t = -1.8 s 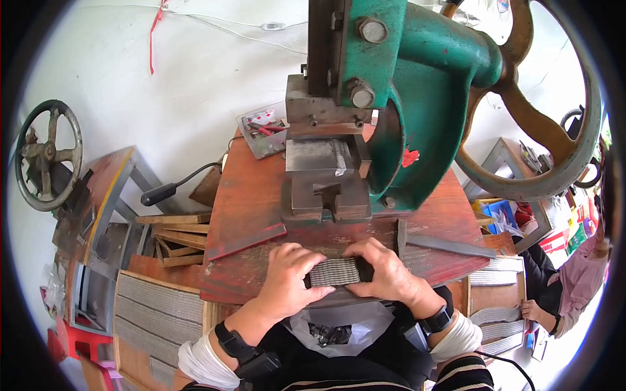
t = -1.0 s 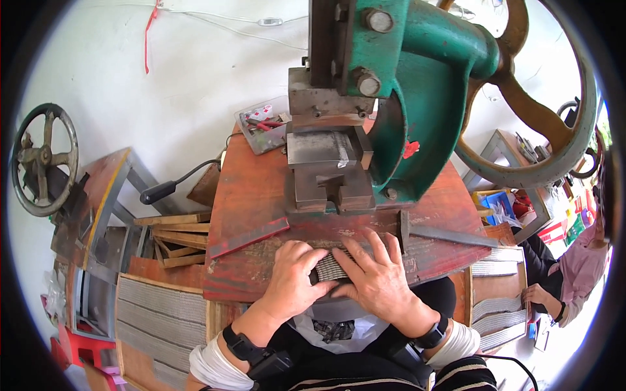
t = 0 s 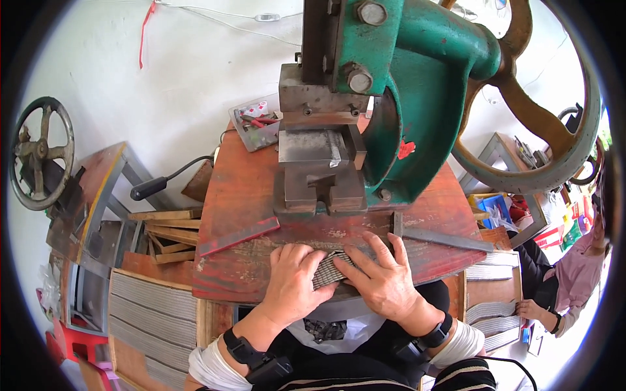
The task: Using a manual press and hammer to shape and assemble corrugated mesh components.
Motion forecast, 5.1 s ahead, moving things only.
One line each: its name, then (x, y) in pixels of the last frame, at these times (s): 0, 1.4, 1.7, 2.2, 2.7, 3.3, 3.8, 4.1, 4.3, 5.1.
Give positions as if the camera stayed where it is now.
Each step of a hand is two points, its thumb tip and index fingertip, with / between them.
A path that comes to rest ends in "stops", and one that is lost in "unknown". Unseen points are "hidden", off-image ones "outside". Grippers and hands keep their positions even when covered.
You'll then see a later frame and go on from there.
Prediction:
hammer with dark metal handle: (426, 237) (386, 267) (388, 271) (390, 274) (396, 263) (433, 238) stops
right hand: (353, 281)/(338, 261) (380, 282)/(370, 256) (381, 283)/(373, 258) (386, 289)/(374, 260) (385, 272)/(378, 247) (347, 290)/(330, 268) (358, 289)/(341, 270) (361, 287)/(345, 270) (364, 286)/(347, 269) (410, 246)/(406, 230)

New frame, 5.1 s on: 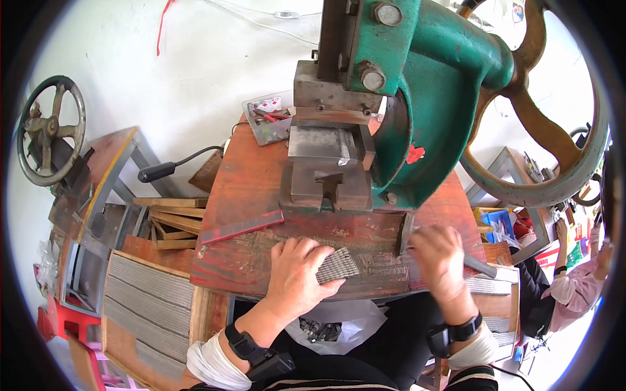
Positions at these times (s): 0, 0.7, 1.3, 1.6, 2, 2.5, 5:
stack of corrugated metal mesh strips: (334, 266) (335, 266) (334, 266) (334, 266) (338, 263) (275, 276) hidden
hammer with dark metal handle: (437, 249) (398, 279) (401, 284) (443, 258) (442, 248) (443, 249) hidden
left hand: (336, 281)/(329, 253) (341, 281)/(334, 251) (338, 280)/(333, 249) (341, 287)/(327, 243) (349, 280)/(330, 248) (230, 242)/(288, 261) (152, 358)/(142, 344)
right hand: (415, 252)/(411, 236) (382, 289)/(377, 266) (386, 292)/(382, 268) (428, 256)/(427, 238) (421, 248)/(425, 229) (423, 247)/(429, 232) (460, 222)/(459, 211)

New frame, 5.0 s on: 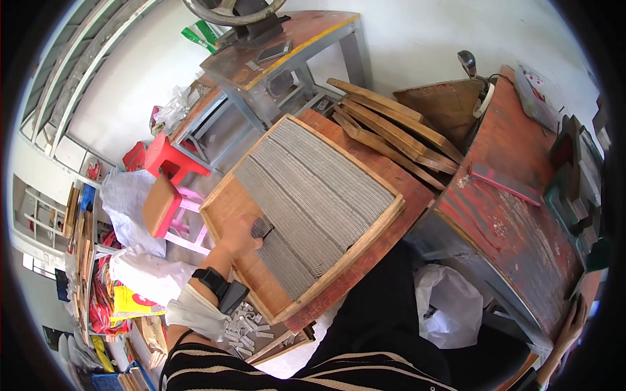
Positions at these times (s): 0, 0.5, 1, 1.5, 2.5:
stack of corrugated metal mesh strips: (260, 228) (245, 218) (526, 259) (532, 264) (591, 164)
left hand: (260, 241)/(257, 221) (247, 225)/(245, 219) (510, 270)/(520, 241) (514, 275)/(538, 243) (498, 194)/(505, 158)
right hand: (577, 308)/(582, 297) (571, 312)/(578, 303) (536, 313)/(559, 291) (527, 284)/(550, 246) (598, 185)/(603, 188)

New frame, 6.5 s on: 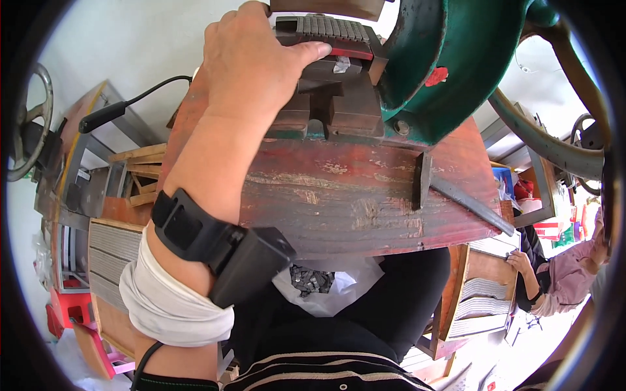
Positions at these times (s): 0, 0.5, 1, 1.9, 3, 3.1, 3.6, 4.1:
stack of corrugated metal mesh strips: (331, 30) (331, 30) (351, 38) (274, 100) (319, 213) (316, 213) (319, 213) (320, 217)
flat red metal bar: (318, 49) (203, 157) (209, 165) (219, 178) stops
left hand: (316, 47)/(266, 20) (196, 157)/(171, 149) (341, 63)/(337, 21) (277, 124)/(258, 77) (327, 241)/(318, 186) (322, 240)/(309, 189) (322, 233)/(314, 194) (326, 240)/(322, 198)

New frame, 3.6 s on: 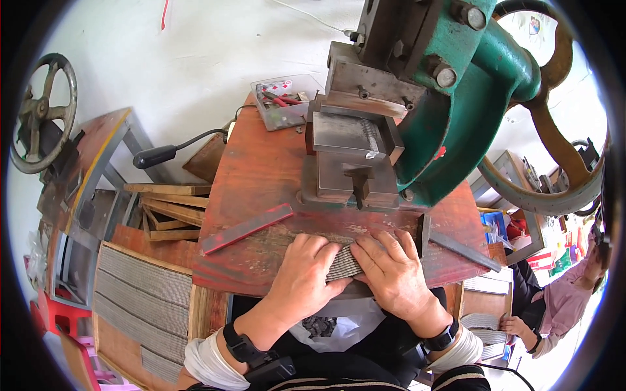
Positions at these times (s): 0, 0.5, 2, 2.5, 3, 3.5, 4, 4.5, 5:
hammer with dark metal handle: (453, 246) (457, 242) (416, 260) (411, 261) (414, 262) (406, 264) (415, 261) (416, 264) (409, 270)
right hand: (358, 279)/(357, 247) (440, 250)/(444, 227) (391, 265)/(388, 233) (389, 263)/(386, 232) (390, 266)/(386, 234) (385, 265)/(377, 232) (393, 262)/(385, 233) (392, 268)/(386, 236) (384, 277)/(377, 245)

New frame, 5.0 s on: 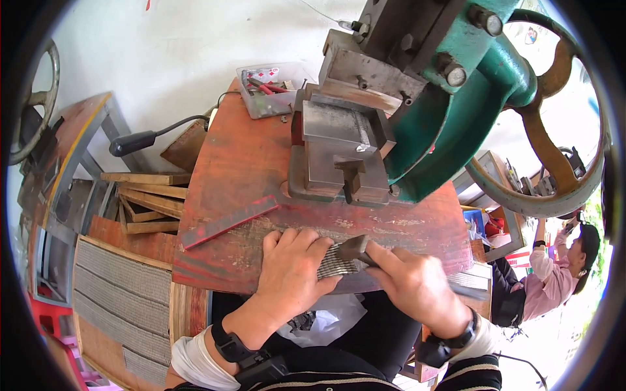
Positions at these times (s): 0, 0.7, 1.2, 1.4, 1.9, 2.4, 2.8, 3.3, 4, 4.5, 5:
stack of corrugated metal mesh strips: (335, 261) (332, 259) (327, 260) (324, 260) (321, 261) (321, 260) (316, 261) (325, 260) (327, 259) (327, 256) (337, 254)
hammer with dark metal handle: (399, 268) (401, 271) (432, 245) stops
left hand: (332, 280)/(329, 244) (329, 279)/(327, 244) (330, 282)/(322, 241) (325, 282)/(314, 243) (309, 283)/(301, 248) (311, 281)/(304, 248) (314, 281)/(304, 247) (318, 282)/(316, 240) (326, 278)/(319, 246) (328, 273)/(321, 240) (335, 274)/(330, 237)
right hand: (371, 274)/(365, 241) (376, 274)/(372, 243) (412, 247)/(416, 224) (350, 283)/(347, 247) (342, 277)/(327, 240) (348, 283)/(320, 270) (324, 290)/(315, 254) (341, 276)/(339, 245) (354, 279)/(339, 260) (366, 280)/(351, 259) (350, 274)/(343, 220)

